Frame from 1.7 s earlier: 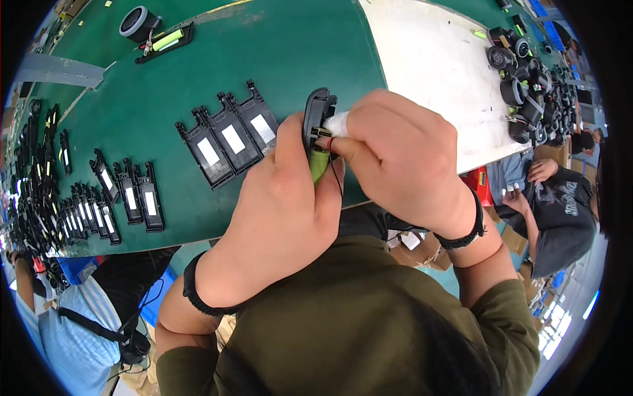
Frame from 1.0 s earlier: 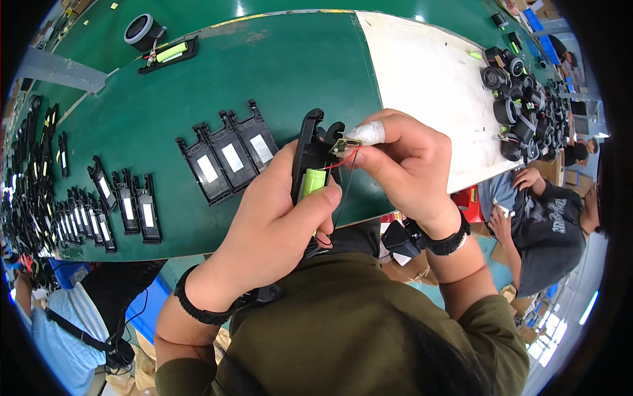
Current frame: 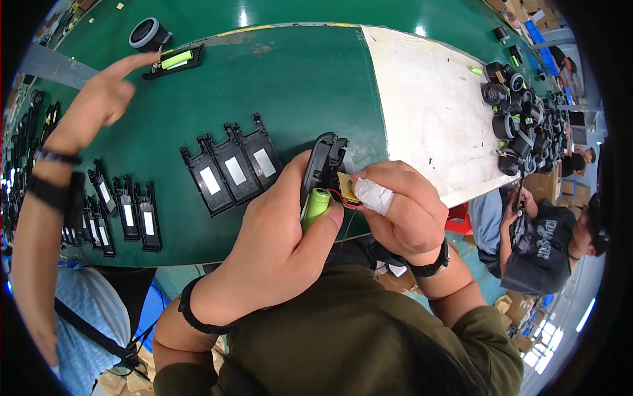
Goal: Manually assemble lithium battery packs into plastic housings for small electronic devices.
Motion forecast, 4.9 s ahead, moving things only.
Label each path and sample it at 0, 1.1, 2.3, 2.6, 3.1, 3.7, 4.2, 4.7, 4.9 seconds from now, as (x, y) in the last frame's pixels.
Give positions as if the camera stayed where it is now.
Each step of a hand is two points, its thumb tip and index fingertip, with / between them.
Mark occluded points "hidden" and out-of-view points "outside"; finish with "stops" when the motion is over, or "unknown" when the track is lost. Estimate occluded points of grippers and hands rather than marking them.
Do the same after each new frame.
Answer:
black plastic housing with green battery: (320, 186) (325, 188) (324, 187) (321, 184) (321, 187) (270, 190) (255, 189) outside outside
black and grey round motor head: (295, 163) (295, 163) (295, 163) (295, 163) hidden hidden hidden (339, 3) outside
left hand: (332, 210)/(326, 162) (325, 209)/(332, 158) (328, 209)/(328, 156) (332, 210)/(329, 160) (327, 218)/(312, 162) (301, 207)/(298, 174) (302, 215)/(298, 175) (296, 213)/(295, 187) (294, 217)/(293, 190)
right hand: (357, 199)/(359, 184) (350, 199)/(355, 182) (346, 191)/(354, 178) (344, 184)/(352, 173) (340, 188)/(349, 189) (318, 201)/(321, 194) (302, 204)/(293, 167) outside outside

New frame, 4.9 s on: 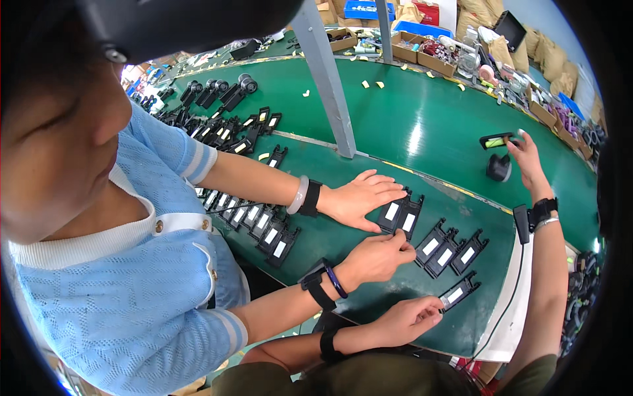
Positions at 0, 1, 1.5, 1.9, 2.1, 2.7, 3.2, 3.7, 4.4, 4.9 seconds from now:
black plastic housing with green battery: (496, 142) (476, 133) stops
black and grey round motor head: (498, 167) (498, 148) stops
black plastic housing with white pad: (456, 294) (456, 294) (456, 294) (456, 294) (456, 294) (456, 294) (456, 294) (456, 294) (464, 290) (467, 286)
black and grey round motor head: hidden hidden hidden hidden hidden (578, 264) (526, 286) (526, 299) (531, 307) (531, 307)
green lithium battery: hidden hidden hidden hidden hidden hidden (542, 273) (504, 286) (492, 308) (500, 296)
left hand: (435, 319)/(440, 305) (421, 320)/(427, 305) (420, 322)/(422, 309) (434, 339)/(441, 328) (406, 326)/(411, 315) (416, 318)/(420, 307) (421, 323)/(427, 314) (410, 326)/(418, 315) (456, 315)/(461, 300) (452, 295)/(456, 281)

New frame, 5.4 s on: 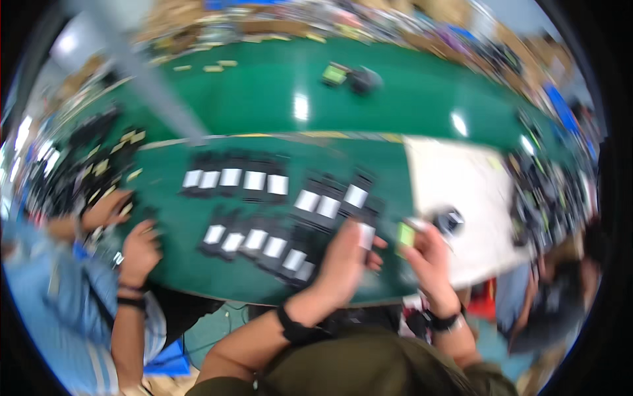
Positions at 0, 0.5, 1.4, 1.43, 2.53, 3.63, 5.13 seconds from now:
black plastic housing with white pad: (366, 234) (368, 238) (365, 255) (365, 256) (374, 248) (378, 249) (399, 117)
black and grey round motor head: (448, 221) (448, 221) (431, 220) (428, 220) hidden hidden (421, 138)
green lithium battery: (405, 238) (380, 245) (365, 259) (365, 260) (376, 255) (378, 257) (401, 116)
left hand: (359, 229)/(372, 228) (362, 238)/(362, 224) (372, 243)/(378, 236) (372, 244)/(379, 237) (389, 256)/(387, 246) (393, 257)/(392, 247) (348, 240)/(351, 230)
right hand: (400, 251)/(409, 226) (371, 261)/(386, 229) (393, 235)/(398, 228) (391, 236)/(397, 228) (401, 243)/(403, 236) (401, 245)/(411, 244) (416, 105)/(419, 104)

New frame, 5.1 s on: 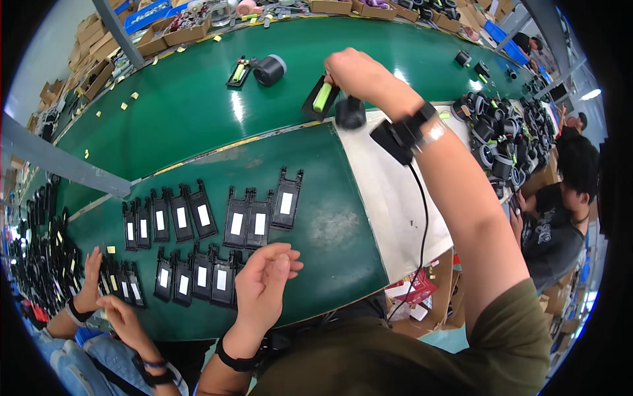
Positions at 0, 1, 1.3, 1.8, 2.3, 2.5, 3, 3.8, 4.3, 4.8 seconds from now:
black plastic housing with white pad: (320, 97) (297, 73) stops
black and grey round motor head: (350, 113) (335, 62) stops
green lithium battery: (322, 96) (297, 72) stops
black plastic housing with white pad: (287, 201) (308, 277) (300, 284) (391, 288) (389, 292) (389, 293) (387, 297) (308, 258) (318, 251) (312, 255)
black and grey round motor head: hidden hidden hidden hidden hidden hidden hidden (431, 127) (379, 182) (375, 188)
green lithium battery: hidden hidden hidden hidden hidden hidden hidden (398, 187) (331, 258) (313, 257)
left hand: (282, 259)/(287, 244) (302, 261)/(310, 239) (297, 287)/(299, 253) (362, 310)/(370, 270) (351, 295)/(357, 271) (347, 299)/(352, 279) (363, 314)/(372, 274) (288, 252)/(307, 241) (300, 237)/(327, 234) (304, 243)/(320, 236)
right hand: (334, 81)/(337, 79) (345, 285)/(322, 259) (273, 224)/(266, 200) (462, 116)/(468, 115) (357, 300)/(360, 278) (362, 305)/(367, 285) (398, 291)/(391, 273) (389, 198)/(399, 182) (329, 263)/(332, 245) (342, 257)/(343, 229)

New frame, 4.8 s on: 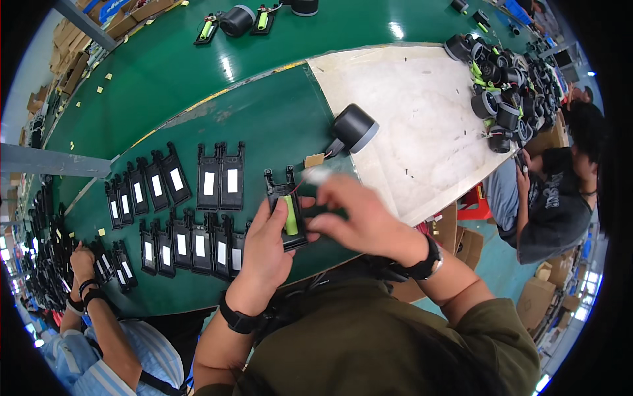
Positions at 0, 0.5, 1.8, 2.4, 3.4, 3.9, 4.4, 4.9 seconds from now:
black plastic housing with white pad: (286, 212) (277, 219) (301, 211) (302, 211) (306, 211) stops
black and grey round motor head: (354, 129) (334, 143) (314, 179) (314, 179) (314, 179) (324, 208) hidden hidden
green lithium battery: (290, 215) (283, 227) (308, 221) (310, 220) (312, 220) stops
left hand: (278, 199)/(297, 190) (276, 207)/(290, 197) (312, 224)/(310, 204) stops
right hand: (321, 212)/(319, 179) (329, 176)/(320, 163) (316, 207)/(324, 201) (326, 205)/(331, 200) (329, 215)/(322, 201) (326, 198)/(330, 191) (328, 212)/(325, 199) (331, 215)/(323, 200)

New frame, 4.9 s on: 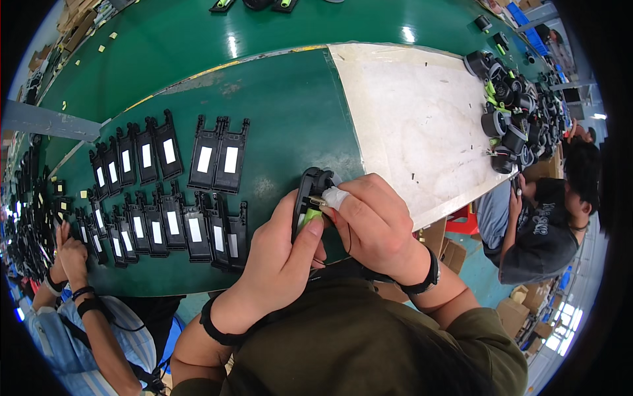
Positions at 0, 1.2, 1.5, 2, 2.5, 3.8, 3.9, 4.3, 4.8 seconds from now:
black plastic housing with white pad: (309, 204) (223, 23) (213, 19) stops
green lithium battery: (312, 217) (223, 22) (213, 18) stops
black plastic housing with white pad: (204, 156) (204, 156) (212, 155) (302, 202) (298, 196) stops
black plastic housing with white pad: (230, 157) (230, 157) (237, 165) (328, 154) (328, 174) stops
black and grey round motor head with wired battery: (494, 123) (494, 123) (494, 123) (494, 123) (485, 114) (417, 107) stops
black and grey round motor head with wired battery: hidden hidden hidden hidden hidden (493, 111) (475, 111) (413, 108) (413, 108)
black and grey round motor head with wired battery: (514, 139) (514, 139) (514, 139) (514, 139) (514, 139) (474, 132) (458, 138) (378, 150) (378, 150)
black and grey round motor head with wired battery: (502, 160) (502, 160) (502, 160) (502, 160) (502, 160) (489, 147) (479, 151) (431, 162) (445, 147)
left hand: (318, 221)/(318, 199) (235, 225)/(242, 208) (241, 238)/(245, 220) (264, 224)/(264, 205) (290, 249)/(295, 228) (303, 256)/(311, 238) (308, 255)/(316, 238) (311, 255)/(317, 235) (294, 254)/(300, 235)
right hand: (337, 211)/(333, 194) (221, 25)/(212, 15) (247, 190)/(230, 168) (323, 188)/(301, 173) (473, 119)/(474, 106) (491, 116)/(492, 109) (476, 116)/(479, 104) (435, 120)/(440, 104) (431, 173)/(451, 133)

